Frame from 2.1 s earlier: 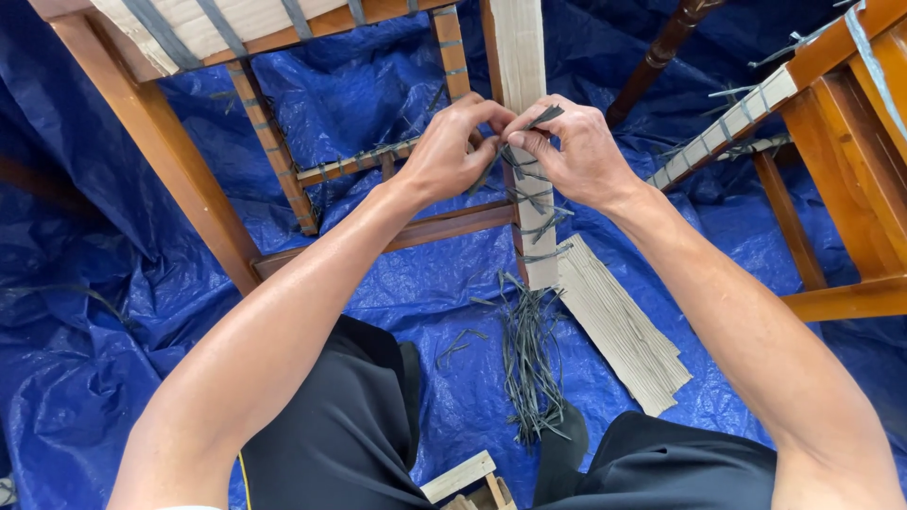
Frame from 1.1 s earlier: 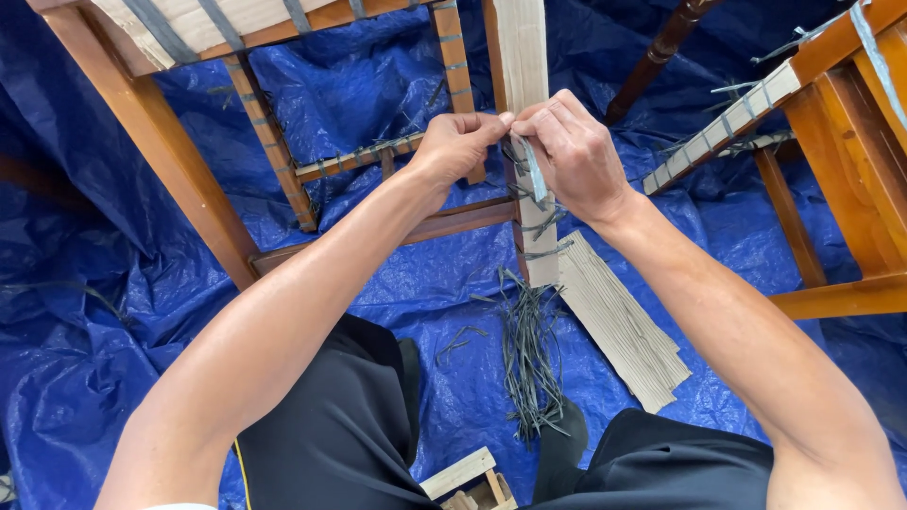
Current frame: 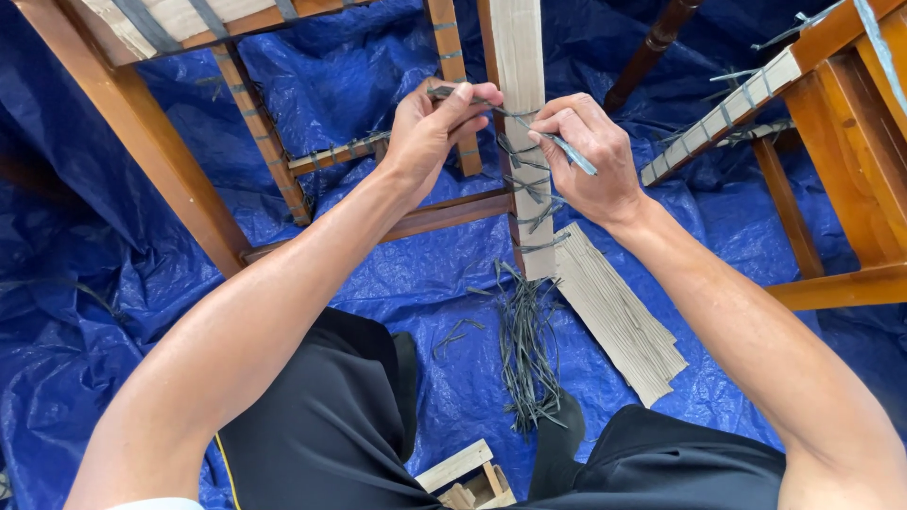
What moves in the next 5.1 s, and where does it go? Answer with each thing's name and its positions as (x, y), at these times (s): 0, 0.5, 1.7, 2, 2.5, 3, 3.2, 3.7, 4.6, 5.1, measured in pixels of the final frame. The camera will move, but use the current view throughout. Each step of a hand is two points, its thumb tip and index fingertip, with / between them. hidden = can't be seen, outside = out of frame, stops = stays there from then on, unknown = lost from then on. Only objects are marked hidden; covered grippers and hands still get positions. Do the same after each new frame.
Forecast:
grey plastic tie strip: (513, 115) (506, 115) (507, 108) (505, 116) (508, 121) (515, 118) (516, 115) (514, 113) (511, 114) (542, 114)
left hand: (467, 83)/(478, 95) (461, 83)/(458, 94) (499, 89)/(505, 80) (498, 111)/(511, 98) (507, 125)/(508, 111) (508, 120)/(494, 117) (507, 119)/(499, 110) (504, 115)/(505, 101) (487, 113)/(481, 104) (483, 104)/(478, 90)
right hand: (538, 133)/(543, 130) (530, 117)/(537, 117) (510, 112)/(516, 108) (508, 114)/(516, 111) (518, 125)/(518, 113) (527, 109)/(524, 100) (527, 106)/(527, 102) (529, 107)/(530, 105) (534, 122)/(542, 118) (576, 120)/(586, 106)

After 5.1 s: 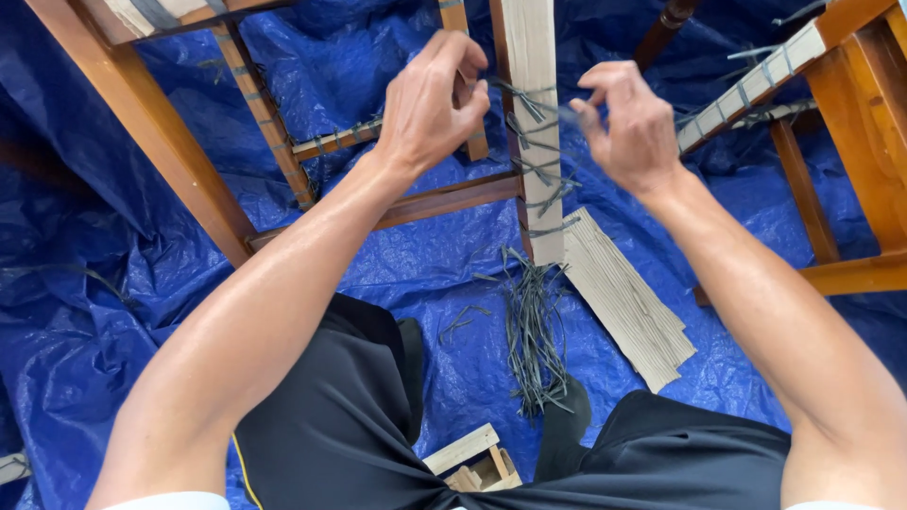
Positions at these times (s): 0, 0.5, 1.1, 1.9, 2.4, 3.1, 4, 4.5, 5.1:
grey plastic tie strip: hidden hidden hidden (556, 297) (576, 260) hidden (607, 34) (548, 14) (546, 39)
left hand: (481, 86)/(476, 72) outside (534, 113)/(538, 90) (463, 122)/(465, 92) (462, 127)/(464, 100) (500, 78)/(510, 11) (474, 40)/(464, 44) (505, 49)/(484, 51) (559, 35)/(535, 26)
right hand: (577, 101)/(588, 86) (604, 186)/(604, 172) (543, 294)/(574, 280) (558, 288)/(561, 292) (587, 243)/(583, 253) (561, 49)/(554, 41) (593, 35)/(584, 27) (555, 26)/(553, 18) (523, 44)/(530, 39)

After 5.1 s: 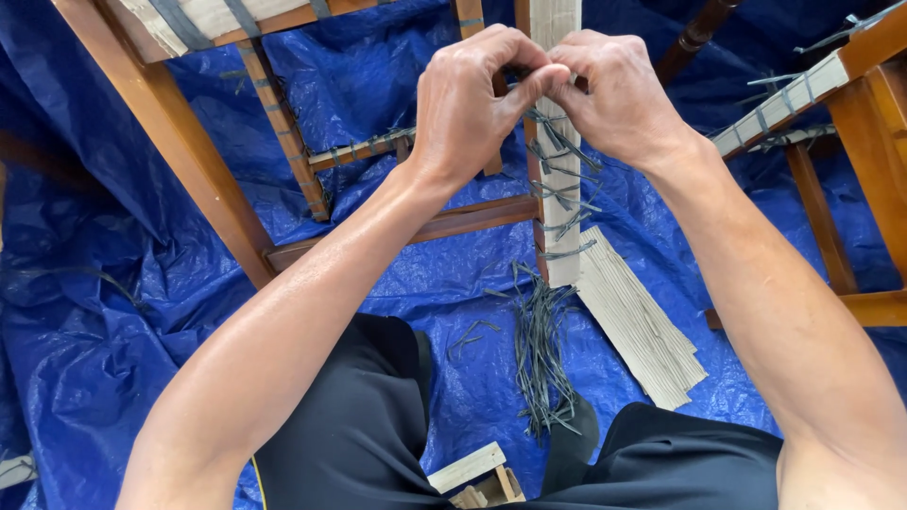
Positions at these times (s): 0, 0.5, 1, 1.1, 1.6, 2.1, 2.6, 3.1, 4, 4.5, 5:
grey plastic tie strip: (553, 74) (543, 82) (544, 85) (543, 83) (537, 65) (545, 64) (546, 59) (534, 64) (538, 68) (540, 79) (539, 66)
left hand: (565, 73)/(542, 62) (531, 85)/(531, 67) (534, 62)/(535, 94) (529, 60)/(534, 77) (479, 33)/(485, 47) (530, 56)/(515, 51) (546, 69)/(523, 68) (529, 61)/(508, 61) (530, 61)/(544, 41) (536, 78)/(527, 66) (529, 61)/(529, 42)
right hand: (530, 77)/(538, 72) (564, 80)/(545, 70) (552, 75)/(555, 77) (545, 76)/(550, 77) (574, 80)/(583, 87) (575, 67)/(581, 73) (557, 70)/(557, 57) (546, 65)/(548, 68) (542, 71)/(540, 68) (548, 81)/(548, 66) (550, 62)/(560, 63)

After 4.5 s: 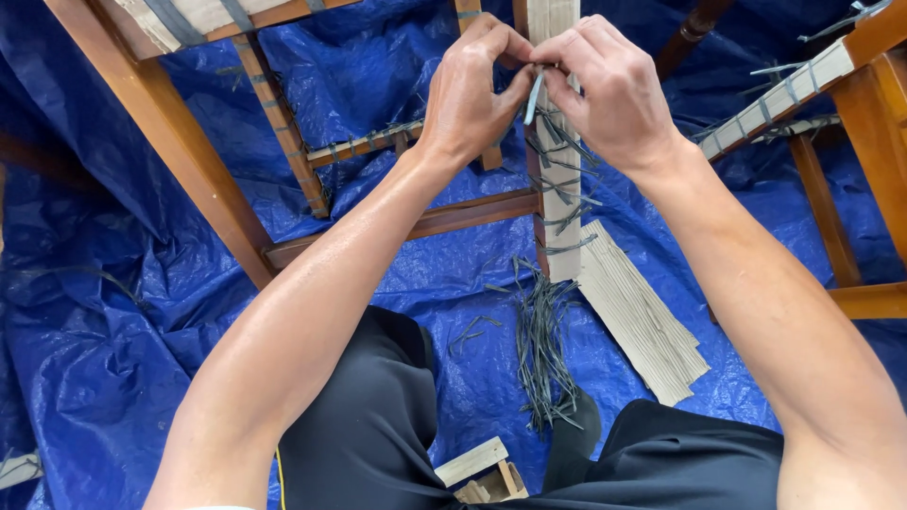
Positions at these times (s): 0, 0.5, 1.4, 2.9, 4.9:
left hand: (533, 69)/(524, 57) (526, 52)/(525, 32) (515, 63)/(503, 60) (503, 54)/(494, 50) (449, 75)/(438, 77)
right hand: (545, 71)/(544, 57) (547, 52)/(557, 53) (552, 62)/(568, 63) (621, 88)/(635, 94) (516, 304)/(519, 294)

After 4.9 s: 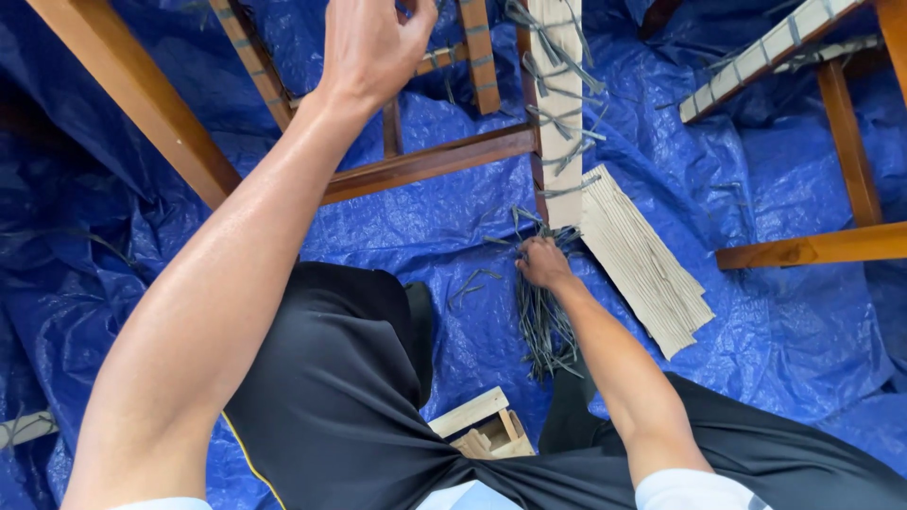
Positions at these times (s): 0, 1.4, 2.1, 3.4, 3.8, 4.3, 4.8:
grey plastic tie strip: (524, 248) hidden outside outside outside outside outside
right hand: (518, 262)/(521, 251) outside outside outside outside outside outside

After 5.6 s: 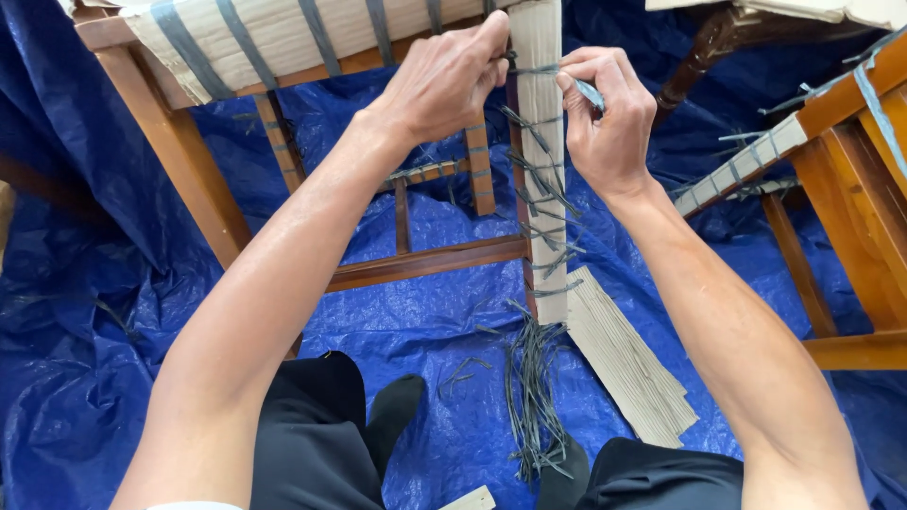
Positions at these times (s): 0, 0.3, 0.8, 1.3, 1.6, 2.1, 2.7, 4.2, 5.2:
grey plastic tie strip: (537, 69) (541, 74) (534, 74) (532, 60) (536, 49) (534, 70) (538, 76) (543, 65) (542, 69)
left hand: (503, 59)/(491, 48) (510, 67)/(499, 54) (516, 71)/(503, 60) (530, 72)/(511, 61) (538, 53)/(518, 43) (527, 63)/(538, 28) (537, 70)/(543, 28) (539, 60)/(537, 50) (523, 59)/(511, 45)
right hand: (558, 71)/(567, 75) (553, 66)/(561, 60) (544, 68)/(555, 70) (535, 57)/(544, 59) (539, 68)/(536, 60) (535, 68)/(535, 71) (540, 74)/(551, 70) (546, 63)/(562, 61) (552, 77)/(564, 79)

